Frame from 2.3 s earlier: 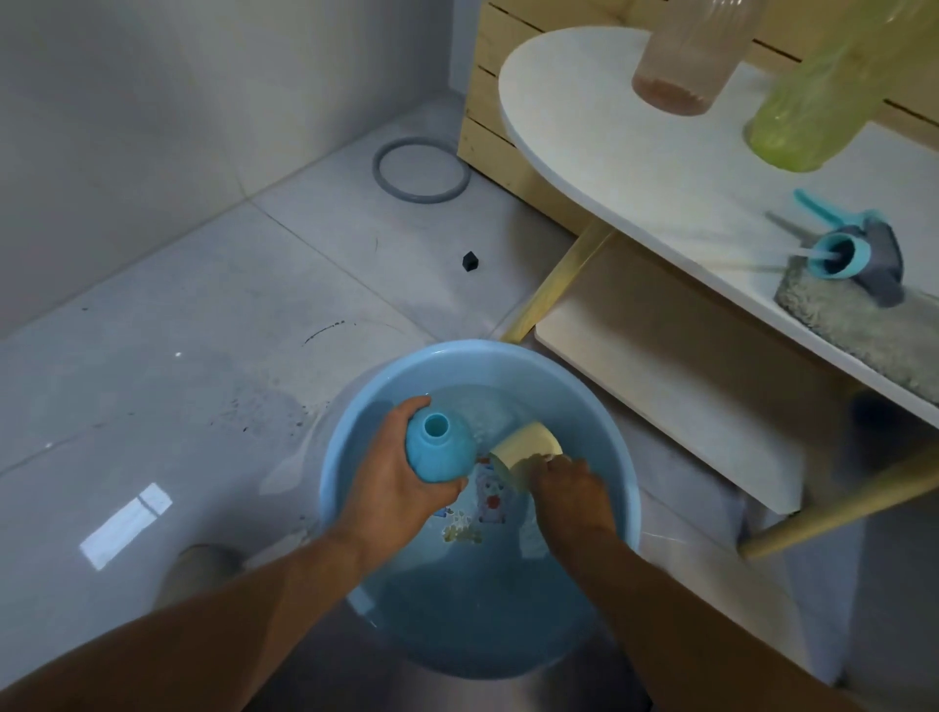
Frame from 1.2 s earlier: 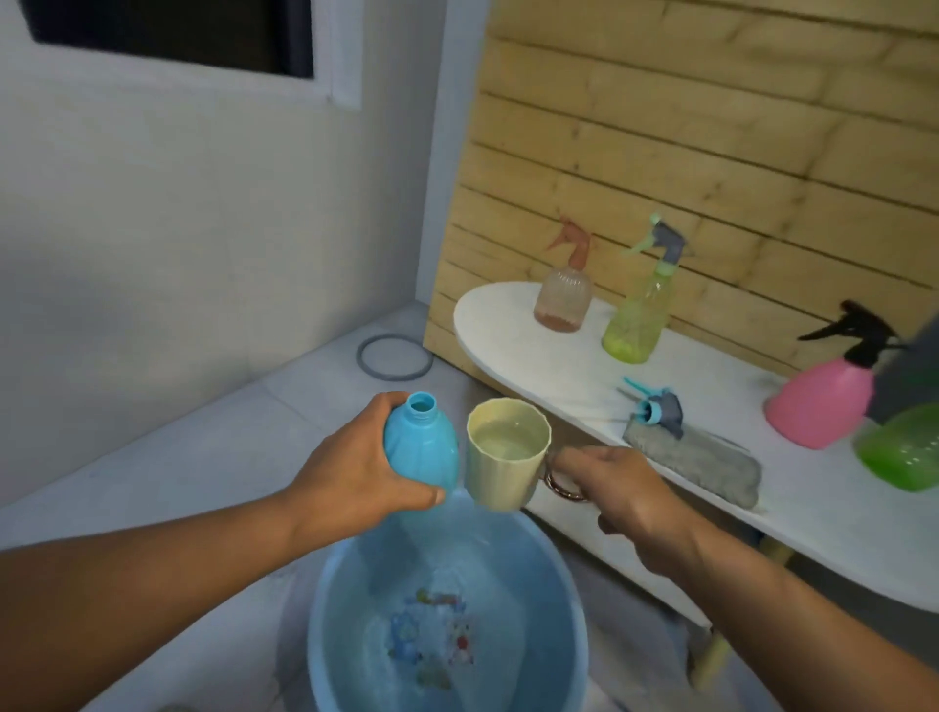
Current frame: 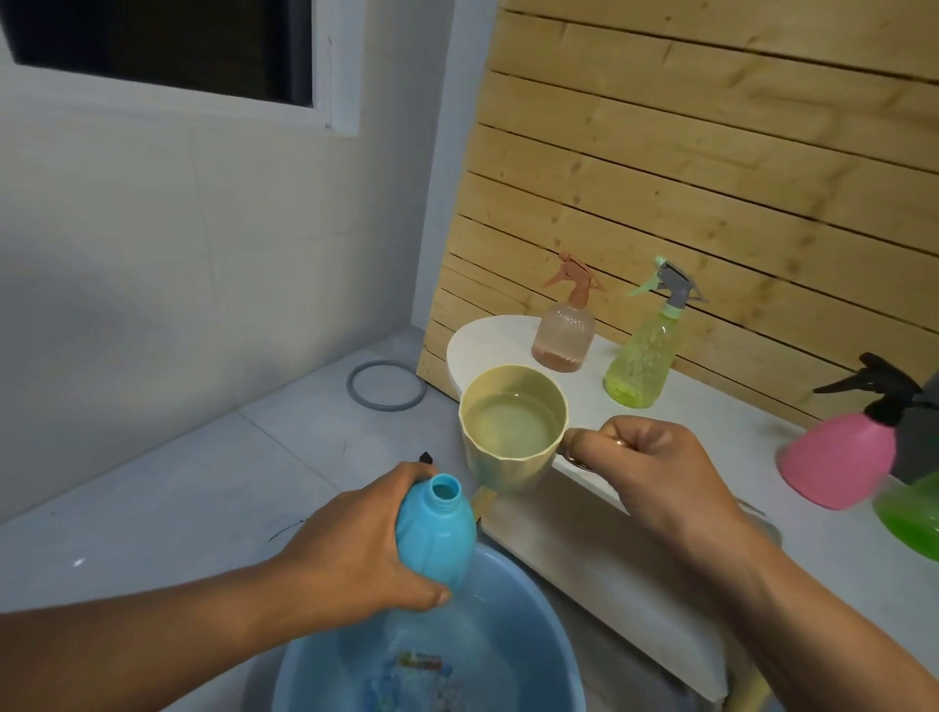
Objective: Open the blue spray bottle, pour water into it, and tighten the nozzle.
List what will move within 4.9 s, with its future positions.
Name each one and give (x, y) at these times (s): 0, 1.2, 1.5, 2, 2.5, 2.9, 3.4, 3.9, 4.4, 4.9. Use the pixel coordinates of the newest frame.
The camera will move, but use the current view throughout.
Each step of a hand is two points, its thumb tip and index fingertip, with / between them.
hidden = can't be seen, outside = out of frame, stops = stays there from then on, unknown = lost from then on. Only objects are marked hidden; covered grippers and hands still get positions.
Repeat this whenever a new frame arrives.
cream mug with ring handle: (514, 427) (487, 446) stops
left hand: (451, 603)/(445, 485) (445, 603)/(443, 486) (443, 606)/(441, 490) (445, 613)/(443, 495) (447, 616)/(444, 499) (445, 614)/(443, 497) (446, 617)/(444, 500) stops
right hand: (564, 430)/(618, 470) (546, 448)/(592, 484) (546, 450)/(593, 486) (550, 449)/(593, 483) (549, 450)/(591, 484) (551, 451)/(595, 482) (548, 447)/(593, 483) (547, 450)/(591, 485) (551, 448)/(593, 484) (553, 451)/(599, 488)

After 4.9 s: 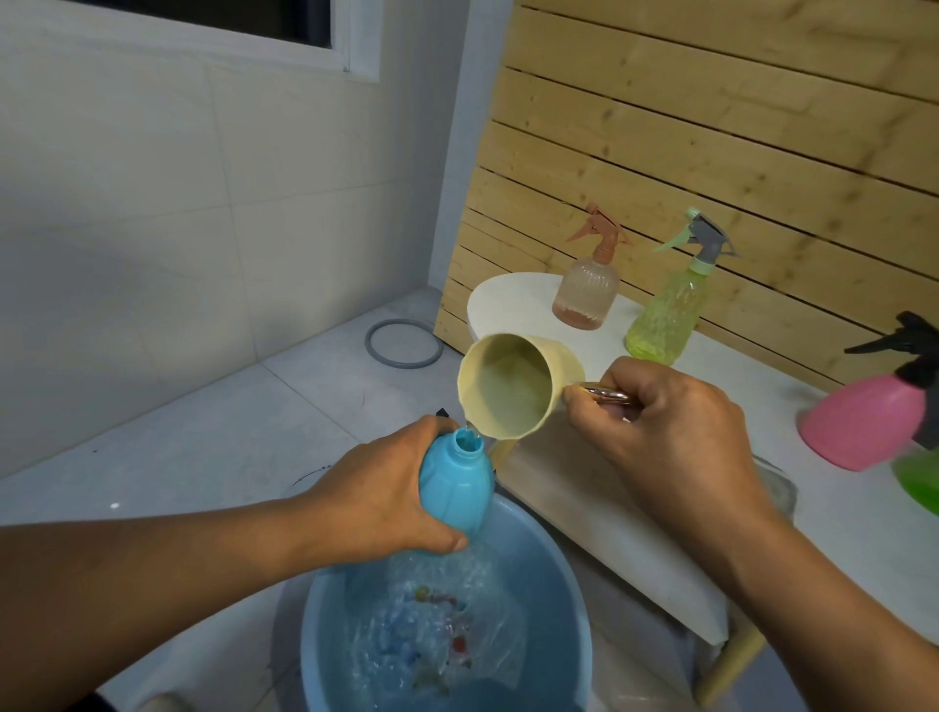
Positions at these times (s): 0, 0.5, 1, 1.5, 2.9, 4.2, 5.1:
blue spray bottle body: (456, 483) (458, 484) (454, 486) (437, 514) (433, 514) (455, 426) (466, 433)
cream mug with ring handle: (515, 386) (518, 389) (547, 386) (536, 468) (518, 459) (497, 282) (497, 284)
left hand: (472, 549)/(470, 439) (472, 550)/(471, 441) (467, 548)/(463, 438) (453, 575)/(444, 470) (445, 564)/(437, 475) (477, 477)/(466, 383) (489, 482)/(480, 389)
right hand: (579, 391)/(623, 427) (578, 392)/(622, 431) (588, 382)/(627, 425) (576, 453)/(595, 492) (559, 492)/(546, 514) (546, 309)/(534, 317) (541, 299)/(550, 307)

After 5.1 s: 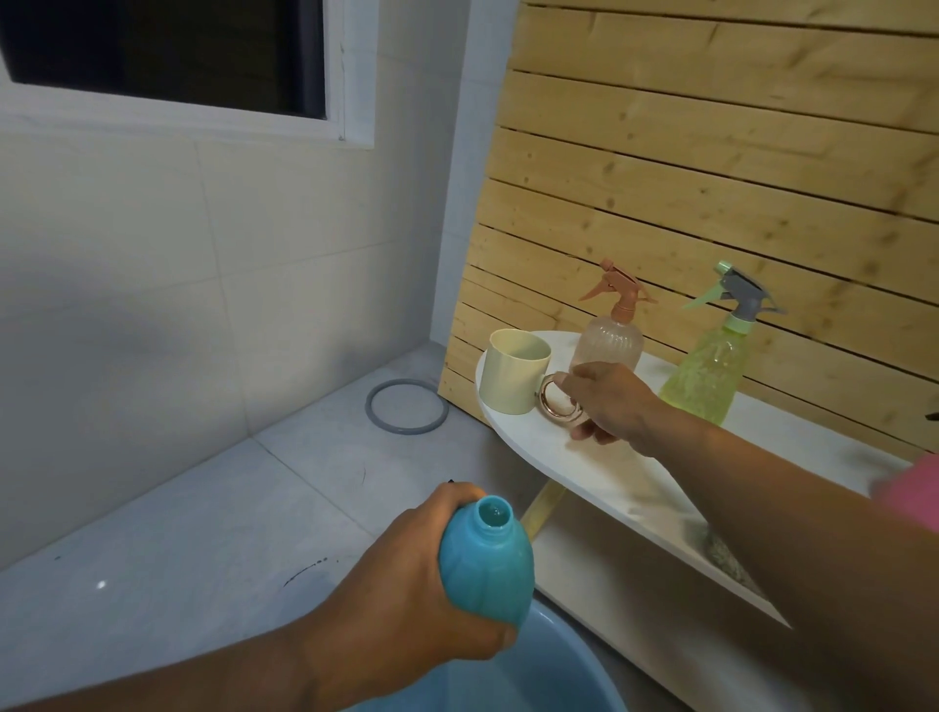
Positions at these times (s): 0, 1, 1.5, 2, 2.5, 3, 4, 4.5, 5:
blue spray bottle body: (487, 565) (566, 584) (538, 590) (531, 626) (544, 619) (556, 638) (553, 592) (557, 587) (552, 583)
grey and blue spray nozzle: hidden (753, 503) (857, 315) (869, 366) (617, 558) (631, 592) (615, 482) (631, 473) (634, 465)
cream mug with ring handle: (515, 370) (558, 397) stops
left hand: (521, 637)/(501, 503) (611, 669)/(570, 505) (587, 701)/(542, 512) outside/(530, 542) (596, 711)/(559, 529) outside/(564, 557) (610, 669)/(558, 511) (626, 659)/(553, 500) (615, 654)/(549, 500)
right hand: (560, 370)/(569, 376) (707, 485)/(734, 515) (737, 312)/(737, 335) (627, 394)/(691, 353) (551, 548)/(581, 498) (576, 584)/(565, 535) (578, 554)/(557, 496) (575, 530)/(548, 462) (584, 496)/(610, 467)

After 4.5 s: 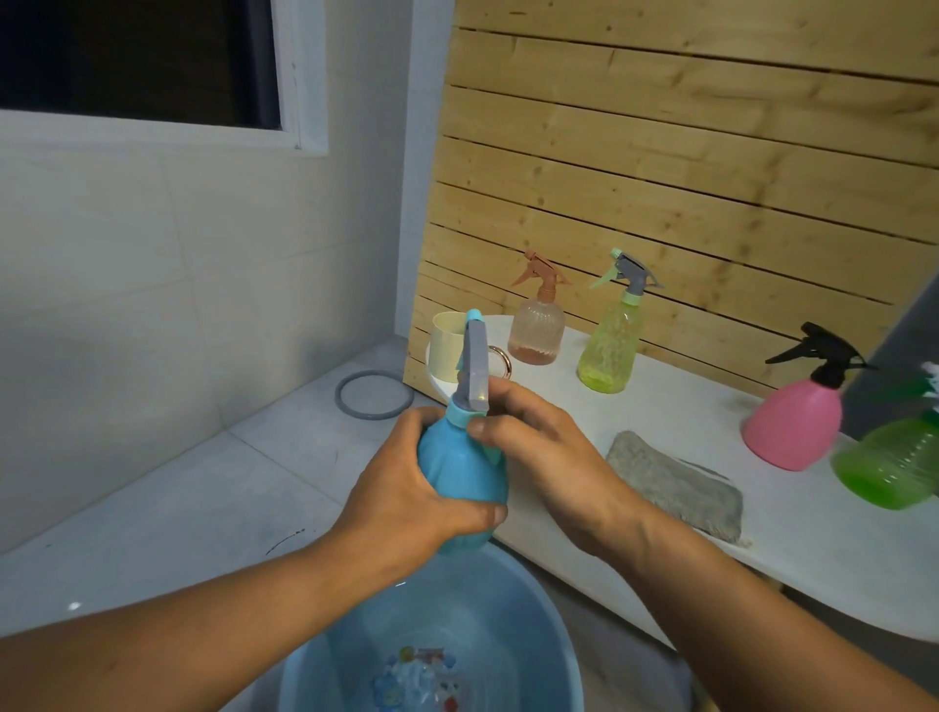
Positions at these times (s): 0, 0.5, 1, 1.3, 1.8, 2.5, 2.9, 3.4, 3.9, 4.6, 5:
blue spray bottle body: (464, 474) (463, 475) (470, 501) (473, 492) (467, 486) (471, 518) (475, 504) (479, 490) (470, 484) (465, 471) (460, 474)
grey and blue spray nozzle: (472, 367) (478, 366) (500, 392) (499, 386) (493, 388) (499, 407) (459, 391) (478, 377) (487, 374) (483, 359) (481, 373)
left hand: (509, 514)/(462, 418) (504, 515)/(461, 421) (496, 541)/(482, 443) (504, 531)/(481, 435) (510, 520)/(479, 429) (489, 552)/(494, 468) (516, 529)/(490, 437) (510, 523)/(493, 433) (510, 510)/(482, 418) (506, 498)/(472, 407) (498, 502)/(466, 420)
right hand: (467, 427)/(453, 388) (473, 405)/(500, 393) (491, 430)/(507, 329) (474, 429)/(500, 350) (451, 427)/(482, 395) (479, 447)/(470, 377) (440, 426)/(478, 356) (465, 429)/(532, 313) (454, 433)/(485, 408) (502, 452)/(493, 409) (553, 391)/(514, 379)

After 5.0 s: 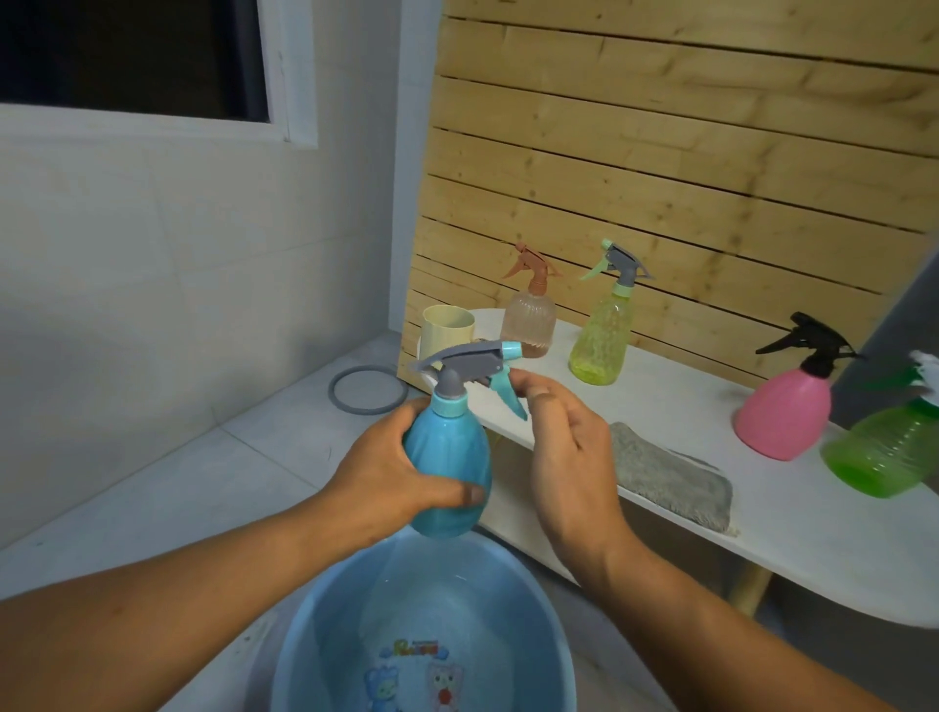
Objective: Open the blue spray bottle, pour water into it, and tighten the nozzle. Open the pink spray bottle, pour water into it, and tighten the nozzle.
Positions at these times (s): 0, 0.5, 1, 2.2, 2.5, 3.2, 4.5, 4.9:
blue spray bottle body: (448, 467) (468, 508) (469, 524) (547, 394) (664, 311) (689, 367) stops
grey and blue spray nozzle: (468, 366) (492, 407) (470, 411) (565, 273) (683, 205) (706, 297) (708, 309) (708, 309)
pink spray bottle body: (784, 414) (784, 414) (784, 414) (784, 414) (784, 414) (784, 414) (785, 411) (809, 355)
black spray nozzle: (813, 341) (813, 341) (813, 341) (813, 341) (813, 341) (813, 341) (819, 336) (855, 249)
left hand: (486, 494)/(454, 413) (485, 543)/(495, 461) (481, 549)/(493, 477) (576, 432)/(563, 331) (686, 344)/(672, 274) (698, 390)/(680, 350) (703, 398)/(645, 340) (737, 393)/(689, 318)
right hand: (539, 382)/(500, 370) (484, 433)/(458, 414) (471, 439)/(464, 428) (563, 298)/(559, 269) (685, 220)/(686, 215) (702, 304)/(712, 305) (813, 353)/(808, 341) (831, 267)/(828, 258)

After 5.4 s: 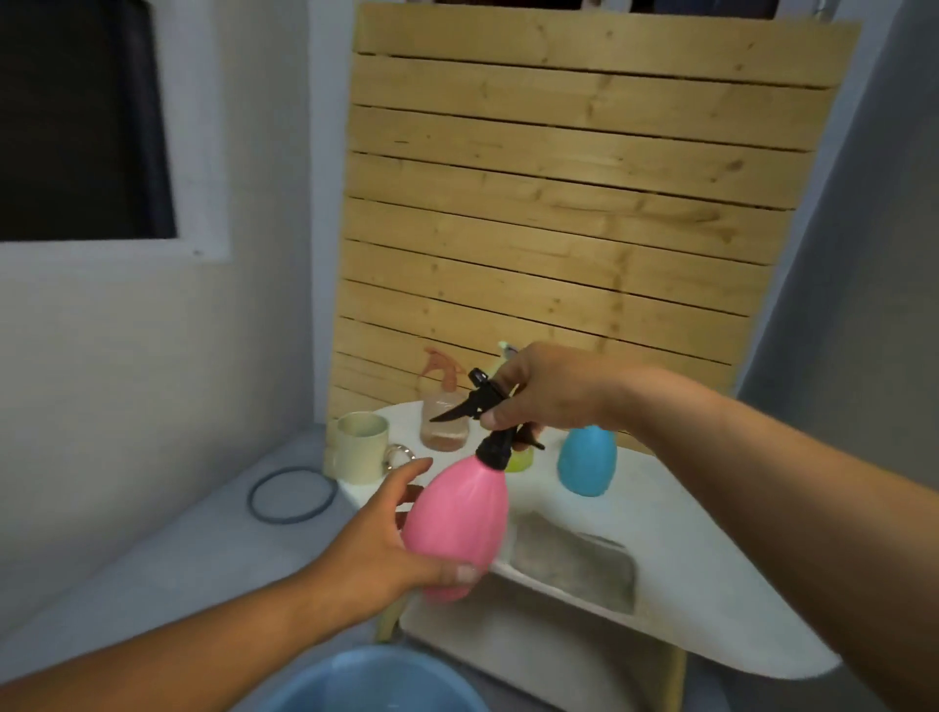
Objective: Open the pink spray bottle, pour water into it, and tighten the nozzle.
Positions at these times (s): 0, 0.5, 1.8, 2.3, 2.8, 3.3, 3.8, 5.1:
cream mug with ring handle: (361, 446) (361, 446) (361, 446) (361, 446) (361, 446) (361, 446) (361, 446) outside
pink spray bottle body: (458, 524) (323, 662) (288, 617) (290, 595) (290, 578) (287, 611) (307, 627) outside
black spray nozzle: (490, 411) (412, 529) (454, 512) (527, 521) (515, 519) (495, 527) stops
left hand: (480, 585)/(441, 455) (356, 694)/(355, 571) (247, 555)/(293, 614) (246, 571)/(304, 579) (260, 580)/(310, 564) (280, 640)/(317, 591) (326, 678)/(340, 588) outside
right hand: (485, 420)/(490, 419) (377, 568)/(415, 560) (444, 506)/(458, 494) (527, 509)/(535, 520) (531, 502)/(550, 500) (509, 474)/(527, 473) (410, 433)/(421, 446) (399, 697)/outside

